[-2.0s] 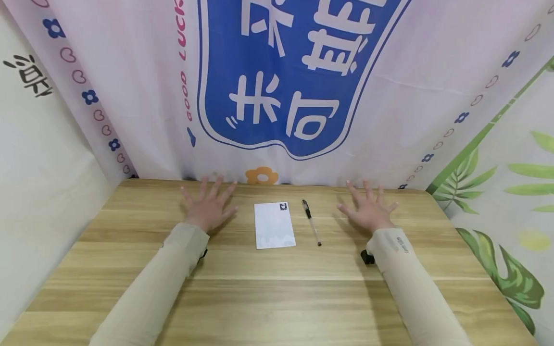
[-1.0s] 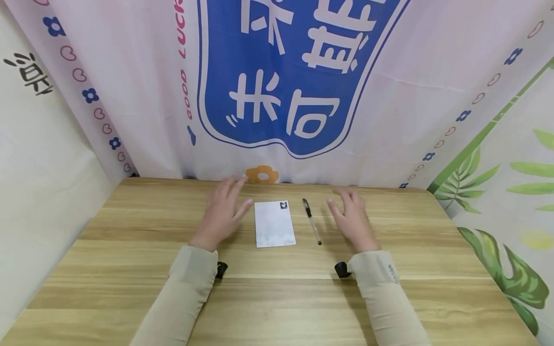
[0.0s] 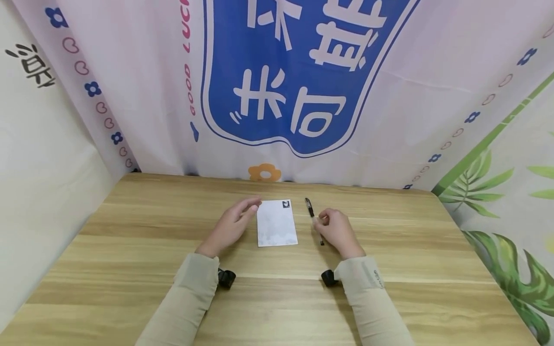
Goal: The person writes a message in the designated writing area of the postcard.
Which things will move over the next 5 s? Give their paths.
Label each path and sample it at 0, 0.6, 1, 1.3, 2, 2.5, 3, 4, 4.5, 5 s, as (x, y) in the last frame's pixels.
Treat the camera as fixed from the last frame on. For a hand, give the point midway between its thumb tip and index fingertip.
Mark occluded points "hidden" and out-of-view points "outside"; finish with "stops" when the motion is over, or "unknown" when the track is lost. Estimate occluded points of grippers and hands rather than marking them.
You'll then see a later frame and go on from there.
clear pen with black grip: (314, 222) (315, 220) (313, 219) (307, 223) (291, 223) (288, 224) (290, 220) (295, 211) (297, 215) (298, 218)
pen cap with black clip: (308, 204) (305, 205) (302, 205) (294, 207) (270, 210) (265, 214) (265, 215) (268, 216) stops
left hand: (252, 202) (254, 211) (256, 217) (256, 219) (256, 214) (254, 214) (255, 215) (258, 219) stops
right hand: (309, 220) (309, 226) (308, 226) (303, 226) (289, 229) (286, 227) (289, 221) (290, 210) (282, 214) (277, 218)

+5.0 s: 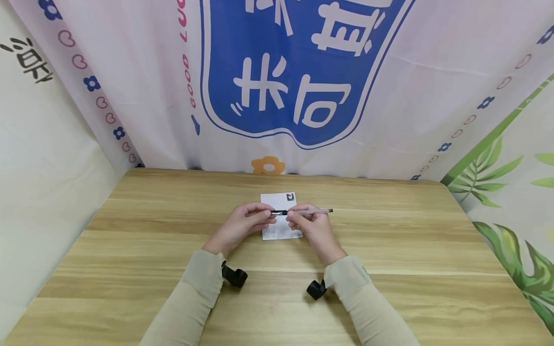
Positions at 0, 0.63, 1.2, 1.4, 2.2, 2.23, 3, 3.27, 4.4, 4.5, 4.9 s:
pen cap with black clip: (275, 212) (275, 214) (275, 214) (276, 216) (275, 222) (274, 222) (275, 223) (273, 223) (279, 215) stops
right hand: (281, 212) (281, 212) (281, 213) (281, 213) (279, 219) (279, 219) (278, 223) (276, 225) (284, 213) stops

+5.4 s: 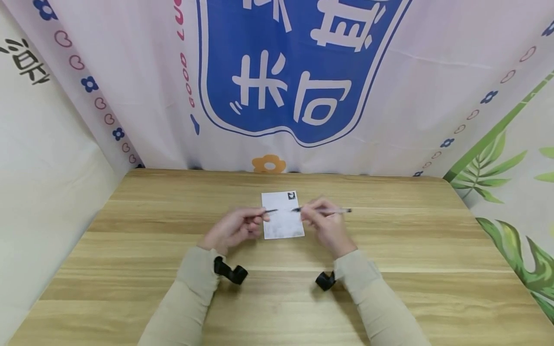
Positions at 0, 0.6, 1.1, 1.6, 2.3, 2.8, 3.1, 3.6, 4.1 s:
clear pen with black grip: (321, 210) (336, 203) (333, 206) (334, 207) (331, 208) stops
pen cap with black clip: (267, 211) (248, 204) (236, 202) (228, 204) (221, 206) (221, 208) (220, 209) (220, 208) hidden
left hand: (258, 213) (241, 205) (227, 204) (219, 204) (211, 204) (210, 207) (209, 209) (208, 204) (228, 204)
right hand: (299, 209) (315, 201) (312, 203) (312, 204) (310, 205) stops

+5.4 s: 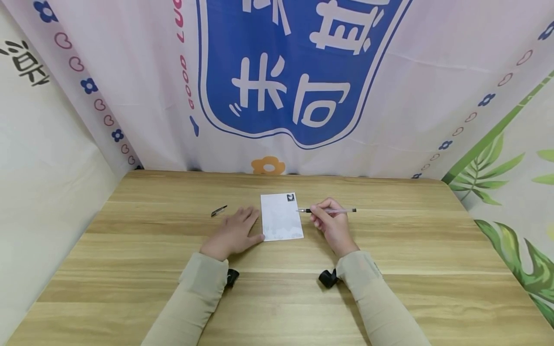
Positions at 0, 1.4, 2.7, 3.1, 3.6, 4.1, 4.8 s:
clear pen with black grip: (327, 210) (308, 205) (289, 192) (286, 193) stops
right hand: (306, 208) (287, 202) (268, 189) (267, 191) (265, 194) stops

